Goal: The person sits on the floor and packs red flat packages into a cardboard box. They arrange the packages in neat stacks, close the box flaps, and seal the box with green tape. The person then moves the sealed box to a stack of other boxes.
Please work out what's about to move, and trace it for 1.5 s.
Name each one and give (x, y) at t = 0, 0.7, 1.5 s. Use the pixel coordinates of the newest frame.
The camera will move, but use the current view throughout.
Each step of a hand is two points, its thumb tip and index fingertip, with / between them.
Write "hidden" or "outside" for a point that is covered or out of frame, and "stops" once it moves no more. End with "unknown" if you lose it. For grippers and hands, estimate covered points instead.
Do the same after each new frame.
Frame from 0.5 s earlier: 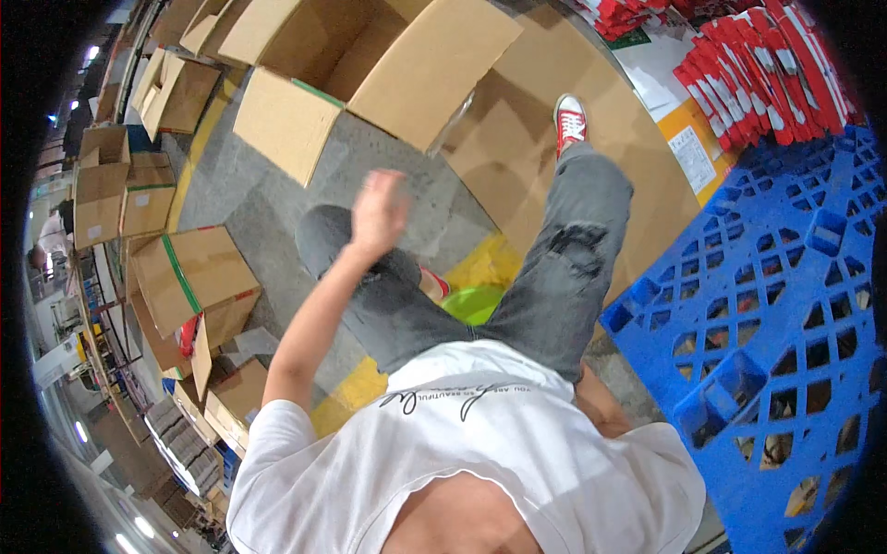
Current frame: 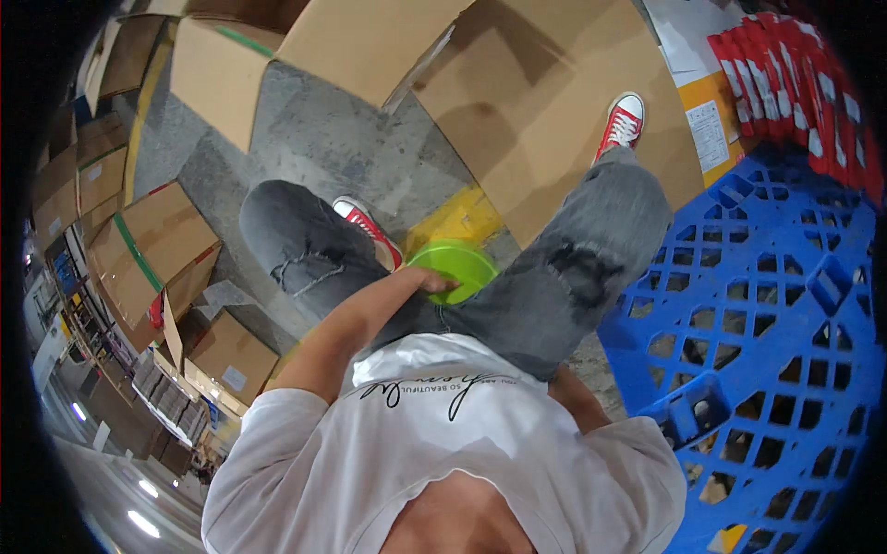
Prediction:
green plastic stool: (452, 271) (504, 245) (509, 190)
left hand: (461, 287)/(455, 277) (524, 255)/(491, 239) (472, 76)/(450, 53)
right hand: (549, 353)/(552, 351) (655, 333)/(654, 338) (674, 26)/(671, 38)

